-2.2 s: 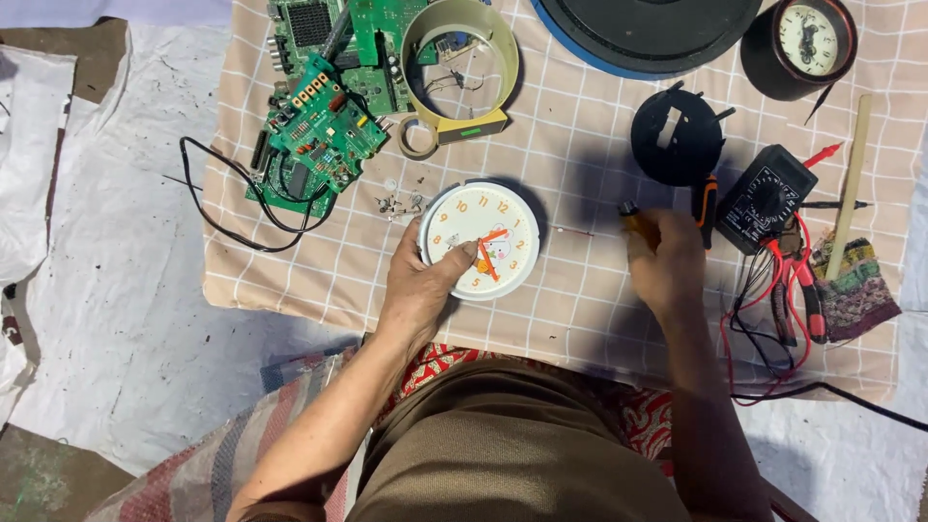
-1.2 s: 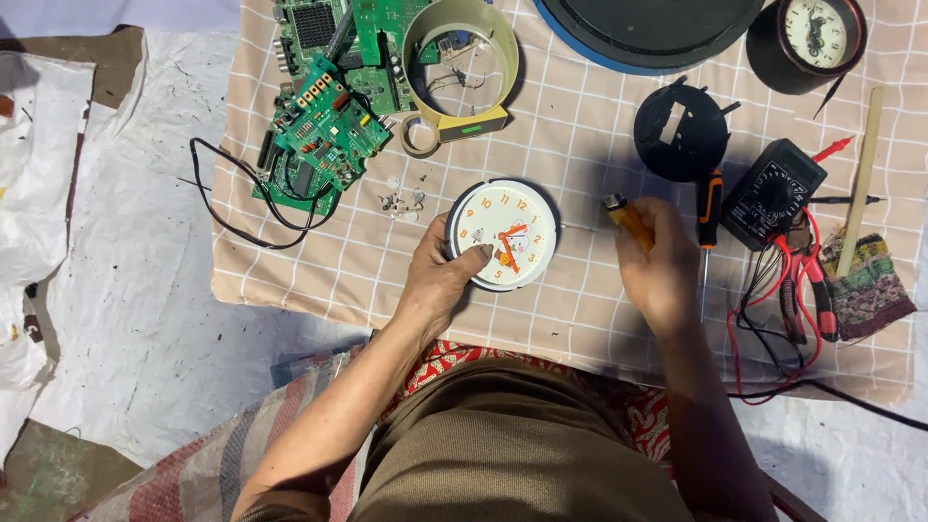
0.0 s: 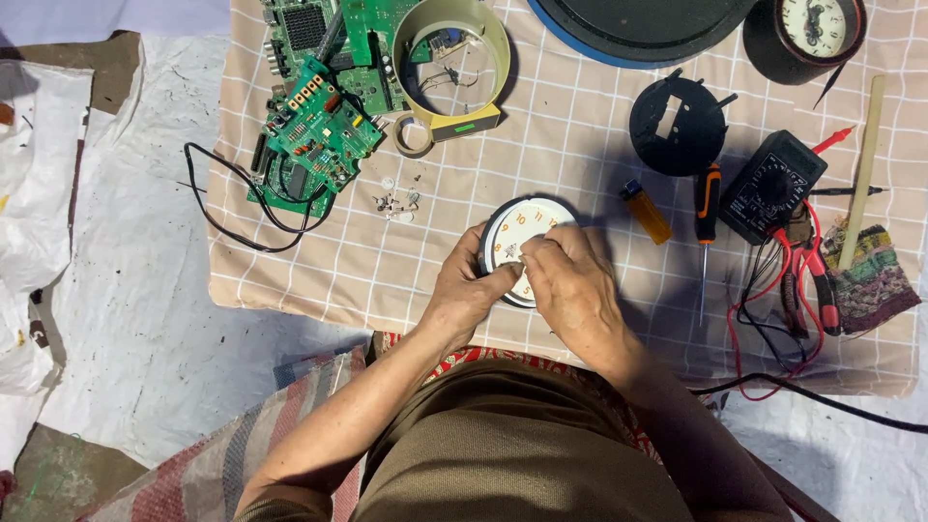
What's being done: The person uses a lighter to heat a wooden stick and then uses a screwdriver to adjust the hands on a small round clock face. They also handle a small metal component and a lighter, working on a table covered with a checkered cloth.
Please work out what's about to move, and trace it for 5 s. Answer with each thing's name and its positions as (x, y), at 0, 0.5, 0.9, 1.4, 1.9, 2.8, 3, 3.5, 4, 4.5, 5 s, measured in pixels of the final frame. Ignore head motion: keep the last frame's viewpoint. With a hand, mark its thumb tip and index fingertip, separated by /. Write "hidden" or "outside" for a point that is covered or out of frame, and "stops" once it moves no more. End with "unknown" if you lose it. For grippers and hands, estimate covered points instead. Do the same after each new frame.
small white clock face with orange hands: (531, 249) (525, 243) (525, 240) (528, 243) (521, 234) (525, 216) (529, 215) stops
left hand: (516, 267)/(507, 230) (510, 254)/(500, 227) (513, 251)/(503, 223) (518, 254)/(506, 224) (508, 241)/(501, 217) (506, 207)/(483, 177) (509, 205)/(476, 162) (599, 277)/(604, 272) (599, 288)/(600, 287) (588, 273)/(586, 277) (553, 246)/(554, 245)
right hand: (528, 255)/(525, 247) (582, 229)/(578, 251) (539, 252)/(528, 245) (530, 254)/(521, 251) (583, 236)/(576, 238) (603, 272)/(600, 261) (601, 273)/(601, 263) (603, 281)/(600, 271) (600, 290)/(596, 286) (621, 256)/(617, 243) (630, 221)/(652, 193)

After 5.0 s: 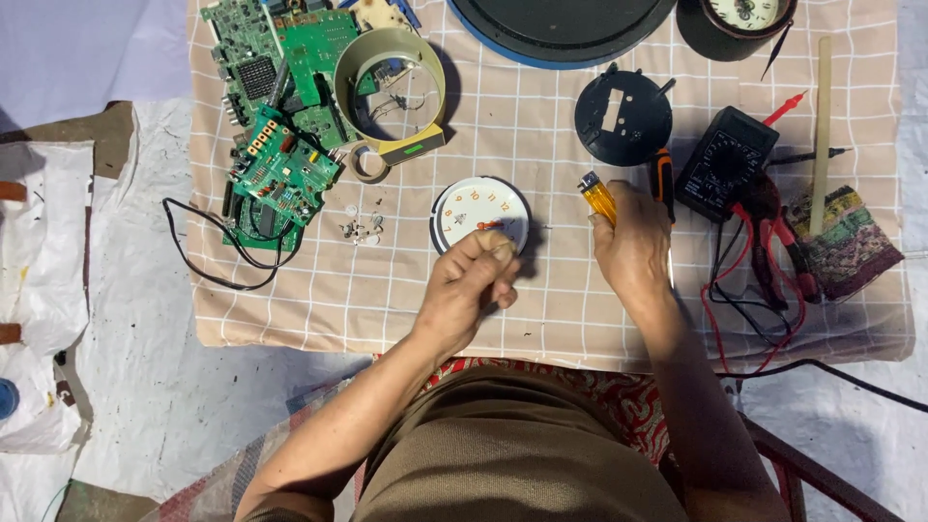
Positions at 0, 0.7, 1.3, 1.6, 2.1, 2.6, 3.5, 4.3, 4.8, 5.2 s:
thin metal clock second hand: hidden hidden (561, 250) (564, 264) (567, 265) (554, 280) (553, 295) (549, 290) (556, 299) (561, 298)
left hand: (505, 251)/(507, 250) (490, 252)/(492, 253) (520, 259)/(524, 257) (541, 267)/(545, 261) (543, 278)/(551, 269) (538, 267)/(547, 261) (546, 306)/(551, 296) (553, 307)/(543, 270) (557, 306)/(558, 282) (558, 302)/(559, 282)
right hand: (594, 216)/(610, 187) (541, 236)/(546, 237) (571, 261)/(567, 257) (574, 280)/(565, 277) (581, 282)/(587, 271) (566, 288)/(560, 287) (566, 305)/(556, 296) (585, 290)/(573, 284) (571, 296)/(562, 288) (573, 295)/(566, 287)

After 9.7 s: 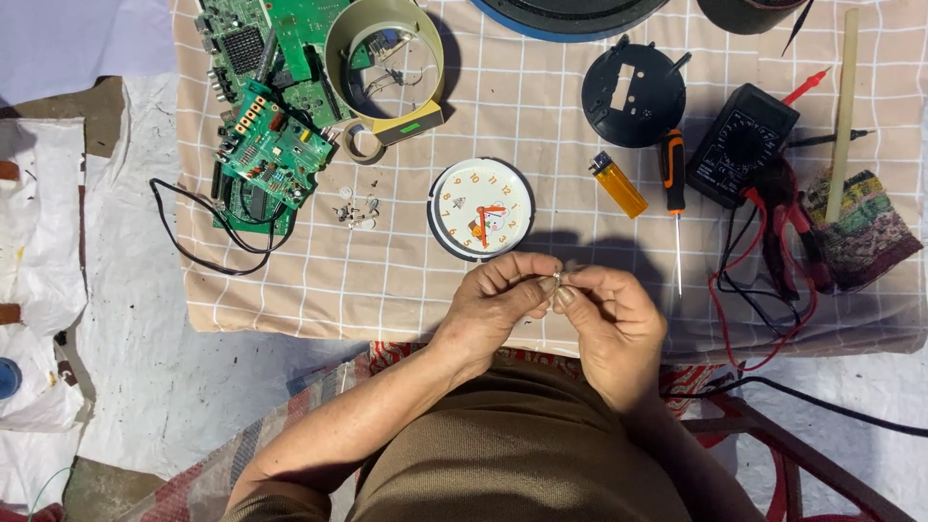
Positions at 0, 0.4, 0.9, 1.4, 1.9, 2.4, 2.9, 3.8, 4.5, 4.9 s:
thin metal clock second hand: (558, 280) (561, 279) (569, 285) (573, 295) (588, 270) (585, 273) (584, 280) (575, 280) stops
left hand: (553, 283)/(556, 265) (552, 280)/(555, 262) (566, 286)/(570, 265) (572, 298)/(580, 281) (582, 270)/(588, 255) (577, 268)/(584, 252) (571, 276)/(583, 263) (564, 278)/(580, 270) stops
right hand: (566, 294)/(574, 280) (569, 293)/(580, 276) (575, 298)/(586, 284) (579, 305)/(589, 288) (594, 276)/(613, 267) (582, 277)/(602, 280) (578, 288)/(594, 289) (579, 283)/(582, 282) (578, 285)/(580, 280) (595, 289)/(602, 277)

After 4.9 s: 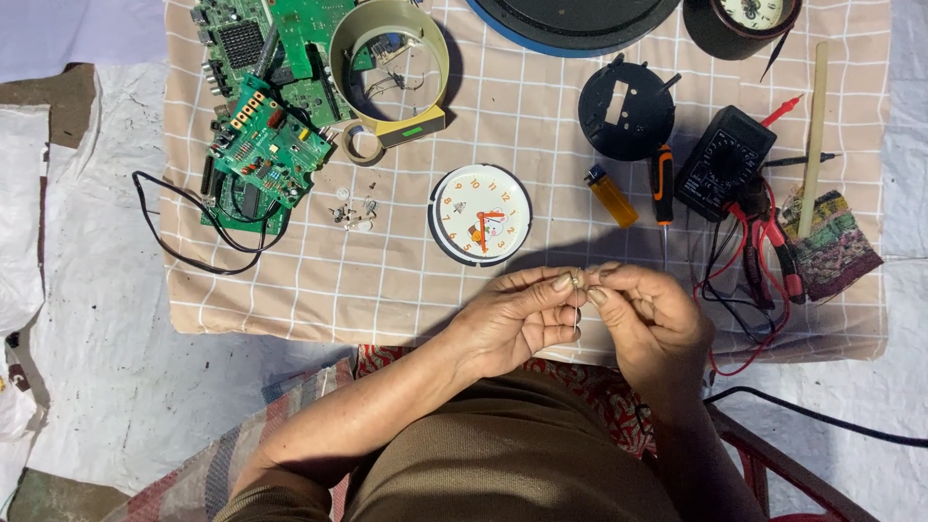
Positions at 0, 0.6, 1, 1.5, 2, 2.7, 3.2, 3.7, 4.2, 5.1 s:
thin metal clock second hand: (577, 283) (576, 271) (577, 271) (580, 269) (576, 267) (572, 266) (578, 267) (587, 262) (595, 261) hidden
left hand: (567, 280)/(583, 275) (561, 273)/(578, 266) (563, 271)/(574, 262) (570, 268)/(577, 259) (566, 271)/(577, 266) (562, 265)/(575, 262) (565, 266)/(575, 259) (595, 249)/(593, 245) (610, 248)/(606, 244) (599, 214)/(603, 215)
right hand: (599, 293)/(605, 280) (598, 282)/(610, 266) (584, 285)/(605, 255) (590, 275)/(610, 251) (591, 276)/(610, 260) (589, 278)/(597, 272) (588, 280)/(601, 254) (590, 260)/(600, 243) (600, 260)/(608, 244) (607, 260)/(619, 246)

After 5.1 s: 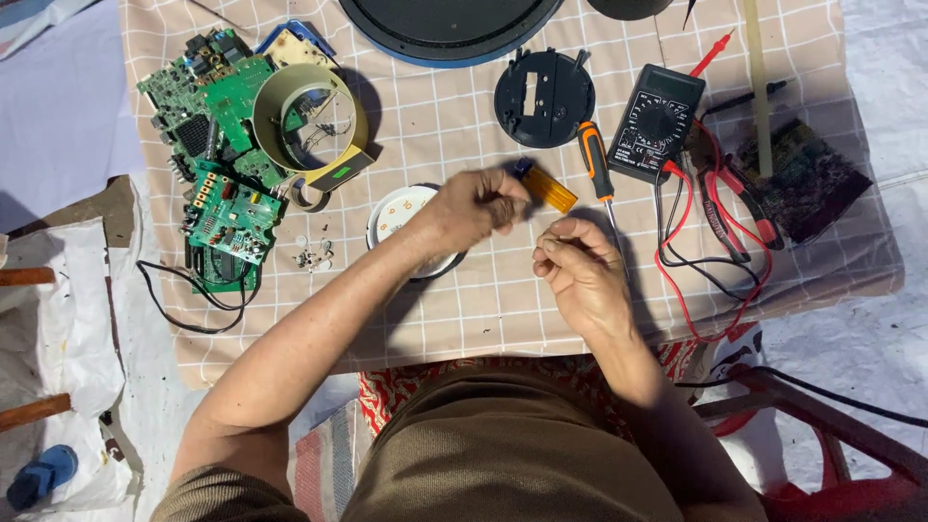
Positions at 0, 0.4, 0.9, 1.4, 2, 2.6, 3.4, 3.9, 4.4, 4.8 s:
orange lighter: (547, 187) (547, 187) (547, 187) (547, 187) (547, 187) (538, 176) (559, 243) (726, 217) (813, 181) (766, 148)
left hand: (515, 204)/(523, 204) (470, 134)/(469, 131) (516, 211)/(523, 209) (523, 260)/(514, 261) (495, 257)/(493, 256) (450, 275)/(454, 273) (465, 293)/(468, 295) (496, 307)/(500, 307) (523, 275)/(525, 273) (538, 238)/(529, 239)
right hand: (545, 246)/(553, 230) (554, 249)/(561, 234) (552, 246)/(558, 229) (534, 267)/(535, 243) (518, 262)/(516, 244) (539, 195)/(547, 168) (539, 250)/(540, 239) (694, 208)/(707, 215) (780, 171)/(803, 175) (750, 156)/(770, 149)

